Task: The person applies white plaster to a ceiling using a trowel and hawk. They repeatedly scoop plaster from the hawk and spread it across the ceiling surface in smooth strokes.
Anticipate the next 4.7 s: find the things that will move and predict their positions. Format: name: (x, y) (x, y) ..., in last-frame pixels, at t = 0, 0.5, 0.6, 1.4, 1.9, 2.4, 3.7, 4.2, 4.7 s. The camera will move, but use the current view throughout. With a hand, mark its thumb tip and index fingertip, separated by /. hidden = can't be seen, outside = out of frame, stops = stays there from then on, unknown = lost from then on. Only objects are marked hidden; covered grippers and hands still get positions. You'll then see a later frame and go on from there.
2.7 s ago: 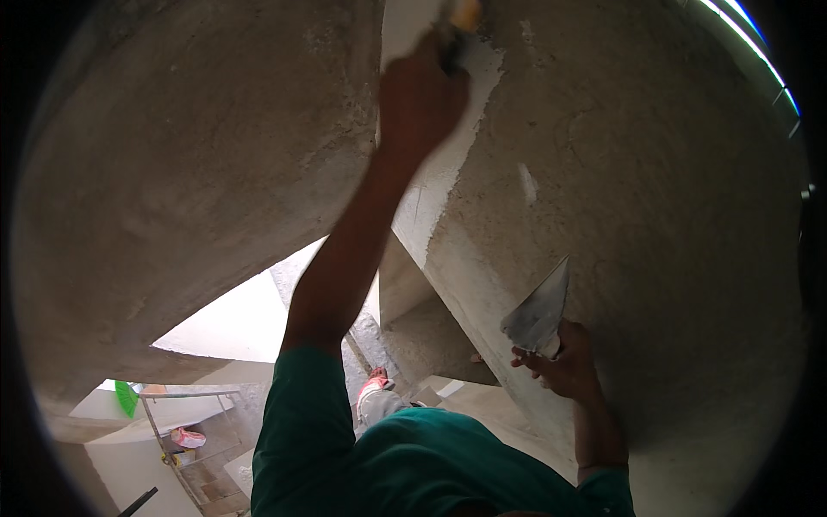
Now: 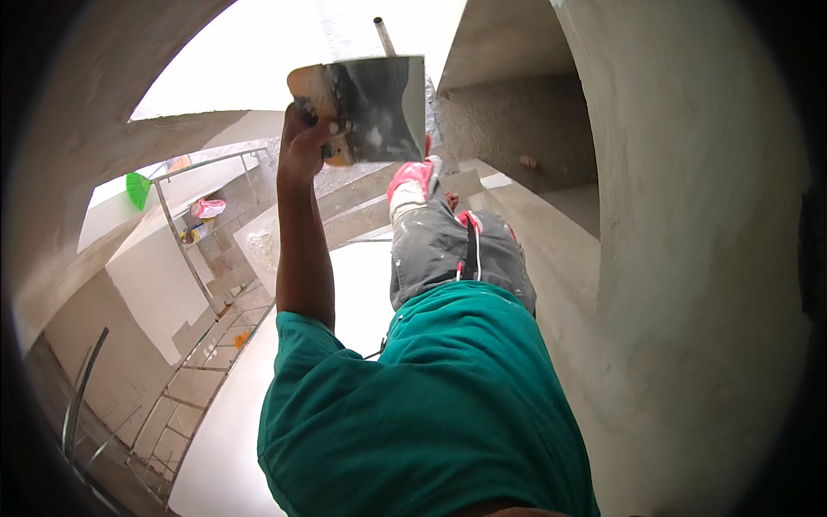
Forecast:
wide steel scraper with orange handle: (362, 111) (371, 53) (363, 55) (348, 193) (340, 208) (398, 82) hidden hidden (564, 10)
triangular steel putty knife: hidden hidden hidden (737, 376) (432, 225) (702, 307) (722, 340) (723, 348) (722, 348)
left hand: (333, 120)/(343, 95) (355, 22)/(362, 5) (349, 24)/(364, 5) (336, 187)/(340, 187) (331, 215)/(334, 205) (395, 107)/(395, 93) unknown

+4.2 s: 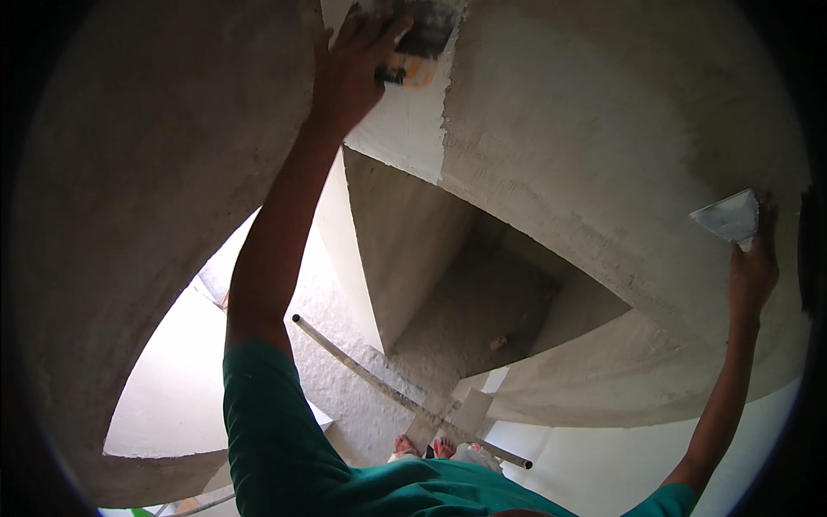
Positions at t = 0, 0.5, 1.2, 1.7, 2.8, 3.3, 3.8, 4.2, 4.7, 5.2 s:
wide steel scraper with orange handle: (413, 44) (396, 199) hidden hidden (379, 151) (367, 65) (379, 58) (382, 59) (387, 60) (380, 180)
triangular steel putty knife: (733, 218) (732, 219) (731, 223) (741, 226) (751, 225) (727, 215) (727, 216) (736, 216) (746, 223) (745, 220)
left hand: (369, 66)/(410, 18) (379, 213)/(394, 185) outside outside (361, 170)/(373, 134) (341, 96)/(358, 48) (352, 81)/(371, 36) outside (355, 74)/(378, 30) (364, 203)/(376, 169)
right hand: (747, 232)/(764, 197) (752, 235)/(767, 198) (747, 239)/(763, 198) (752, 242)/(772, 207) (766, 249)/(777, 219) (746, 233)/(760, 197) (745, 234)/(761, 197) (748, 234)/(768, 199) (756, 239)/(772, 215) (758, 239)/(774, 212)

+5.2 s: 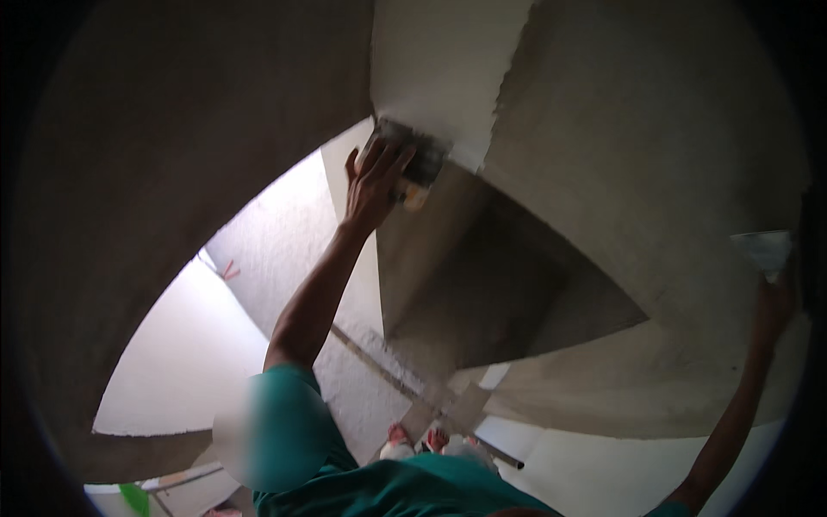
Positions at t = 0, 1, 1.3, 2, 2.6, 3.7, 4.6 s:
wide steel scraper with orange handle: (412, 162) (456, 67) (425, 165) (428, 103) (430, 47) (383, 334) (432, 94)
triangular steel putty knife: (765, 251) (759, 249) (757, 247) (759, 250) (765, 252) (761, 237) (749, 261)
left hand: (392, 184)/(410, 149) (421, 93)/(456, 48) (400, 178)/(421, 146) outside (391, 66)/(421, 18) (386, 344)/(383, 334) (399, 125)/(421, 76)
right hand: (774, 271)/(792, 248) (769, 266)/(793, 236) (770, 266)/(793, 233) (768, 267)/(791, 238) (772, 270)/(790, 249) (768, 256)/(786, 235) (757, 280)/(779, 258)

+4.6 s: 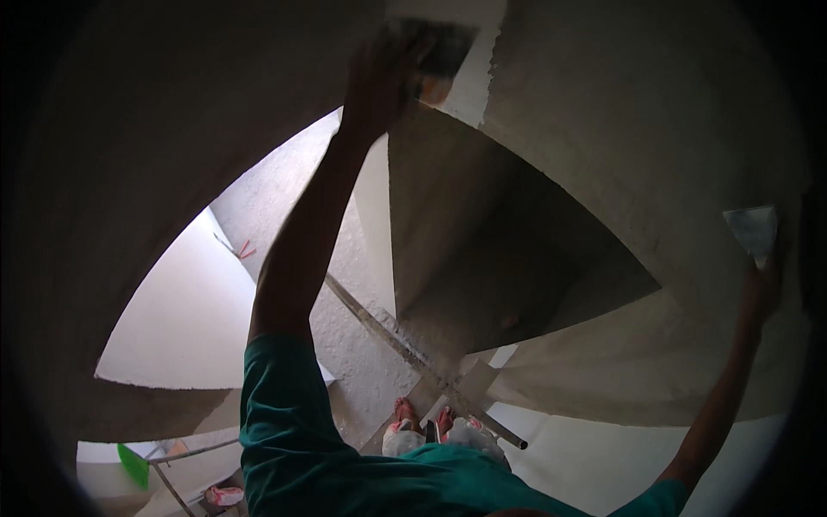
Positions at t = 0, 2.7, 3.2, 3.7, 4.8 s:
wide steel scraper with orange handle: (439, 57) (402, 129) (385, 80) (415, 88) (374, 60)
triangular steel putty knife: (753, 231) hidden (769, 257) hidden (760, 240)
left hand: (412, 84)/(429, 41) (408, 153)/(403, 135) (392, 106)/(387, 98) (422, 116)/(414, 107) (384, 83)/(378, 81)

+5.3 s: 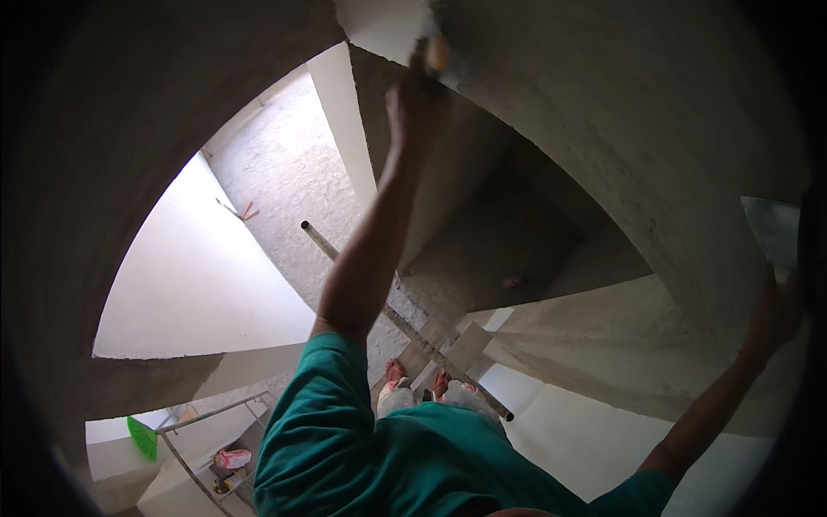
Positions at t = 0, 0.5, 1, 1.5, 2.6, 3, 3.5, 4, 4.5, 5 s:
wide steel scraper with orange handle: (433, 45) (397, 288) (381, 346) (411, 346) (357, 439) (357, 465) (380, 458) (412, 483) (385, 486) (353, 480)
triangular steel putty knife: (774, 231) (607, 295) (470, 333) (482, 319) (418, 435) (401, 439) (431, 409) (435, 394) (417, 401) (347, 420)
left hand: (425, 80)/(418, 40) (393, 309)/(385, 287) (395, 377)/(383, 357) (394, 365)/(401, 347) (357, 443)/(361, 442) (356, 462)/(362, 458) (387, 466)/(387, 461) (415, 481)/(415, 484) (396, 490)/(388, 489) (361, 485)/(355, 483)
right hand: (776, 265)/(794, 268) (614, 329)/(635, 307) (487, 363)/(492, 342) (495, 346)/(494, 324) (428, 451)/(436, 432) (413, 450)/(415, 430) (444, 416)/(440, 403) (443, 399)/(438, 393) (423, 408)/(419, 402) (358, 425)/(355, 421)

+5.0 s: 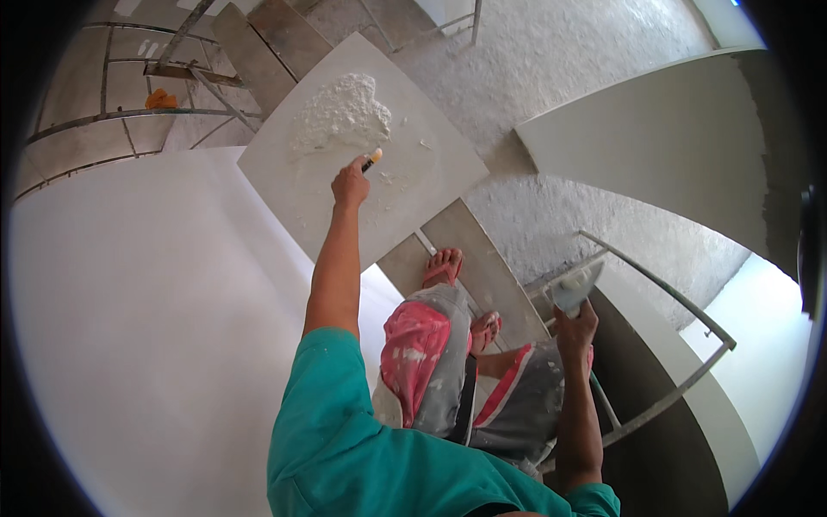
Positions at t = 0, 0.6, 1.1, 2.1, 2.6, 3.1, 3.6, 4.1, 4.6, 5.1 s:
wide steel scraper with orange handle: (372, 159) (374, 117) (368, 161) (348, 137) (373, 172) (378, 149) (337, 160) (339, 147) (359, 157) (492, 212)
triangular steel putty knife: (574, 290) (561, 232) (579, 256) (576, 262) (573, 254) (567, 261) (566, 258) (564, 254) (509, 190) (575, 188)
left hand: (357, 175)/(362, 159) (360, 132)/(365, 121) (368, 166)/(370, 151) (349, 155)/(350, 140) (357, 182)/(361, 170) (364, 156)/(369, 147) (351, 186)/(356, 172) (336, 163)/(337, 154) (358, 179)/(340, 155) (486, 240)/(510, 208)
right hand: (556, 312)/(563, 303) (548, 252)/(553, 247) (566, 274)/(571, 269) (563, 282)/(569, 275) (566, 277)/(574, 268) (562, 287)/(572, 275) (562, 283)/(571, 272) (558, 275)/(568, 266) (517, 217)/(521, 202) (572, 241)/(588, 203)

